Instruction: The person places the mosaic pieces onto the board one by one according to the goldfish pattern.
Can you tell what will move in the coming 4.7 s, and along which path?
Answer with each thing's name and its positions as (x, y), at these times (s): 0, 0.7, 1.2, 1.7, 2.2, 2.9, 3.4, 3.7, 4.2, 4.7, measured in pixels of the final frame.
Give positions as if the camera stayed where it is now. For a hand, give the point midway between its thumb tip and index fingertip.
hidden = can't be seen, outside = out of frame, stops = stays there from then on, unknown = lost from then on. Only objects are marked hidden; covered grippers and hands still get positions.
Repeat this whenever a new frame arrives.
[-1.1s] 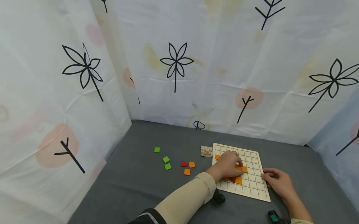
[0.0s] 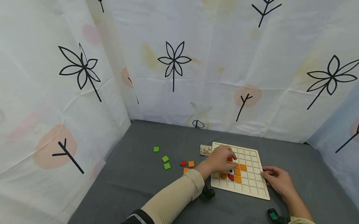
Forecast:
orange square tile: (191, 164) (191, 164) (192, 163) (191, 164) (194, 162) (231, 165) (246, 174) stops
left hand: (237, 164) (195, 161) (190, 165) (191, 165) (193, 165) (231, 167) (245, 175) stops

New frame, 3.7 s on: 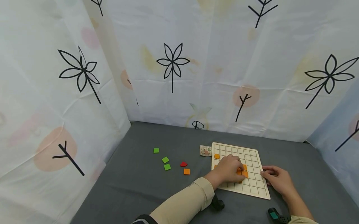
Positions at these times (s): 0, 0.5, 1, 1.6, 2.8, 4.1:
orange square tile: (187, 172) (187, 172) (187, 172) hidden (191, 169) (246, 180)
left hand: (245, 175) (245, 174) (243, 175) (201, 164) (191, 172) (246, 182)

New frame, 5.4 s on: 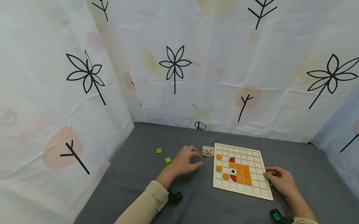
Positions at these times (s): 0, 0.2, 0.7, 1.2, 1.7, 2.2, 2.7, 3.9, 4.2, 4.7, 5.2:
red quarter-circle tile: (186, 164) (186, 164) (186, 164) (187, 164) (195, 163) (236, 171) (256, 181) stops
left hand: (202, 163) (187, 161) (184, 165) (186, 165) (195, 165) (236, 174) (256, 183) (256, 184) (256, 184) (246, 178) (201, 157)

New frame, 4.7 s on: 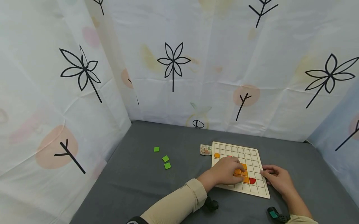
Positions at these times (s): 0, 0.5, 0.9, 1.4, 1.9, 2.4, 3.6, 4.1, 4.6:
green square tile: (166, 159) (166, 159) (166, 159) (166, 159) (166, 158) (166, 158) (220, 156) (243, 160) (248, 161)
left hand: (244, 176) (200, 156) (171, 156) (165, 161) (165, 160) (165, 160) (219, 158) (243, 162) (246, 163)

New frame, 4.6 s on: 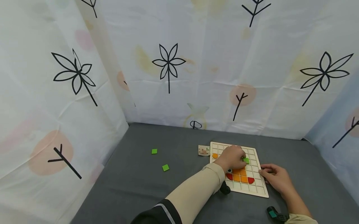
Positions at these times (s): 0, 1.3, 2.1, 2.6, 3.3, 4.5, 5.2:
green square tile: (154, 151) (154, 151) (154, 151) (154, 151) (154, 151) (180, 145) (227, 146)
left hand: (244, 163) (247, 162) (245, 158) (204, 150) (151, 151) (178, 147) (225, 147)

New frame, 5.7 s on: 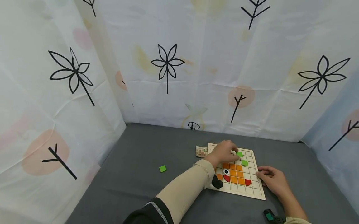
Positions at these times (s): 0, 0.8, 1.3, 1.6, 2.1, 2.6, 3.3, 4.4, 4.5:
left hand: (239, 156) (238, 158) (241, 160) (241, 159) (243, 160) (225, 153) (167, 157) (162, 170) (165, 168)

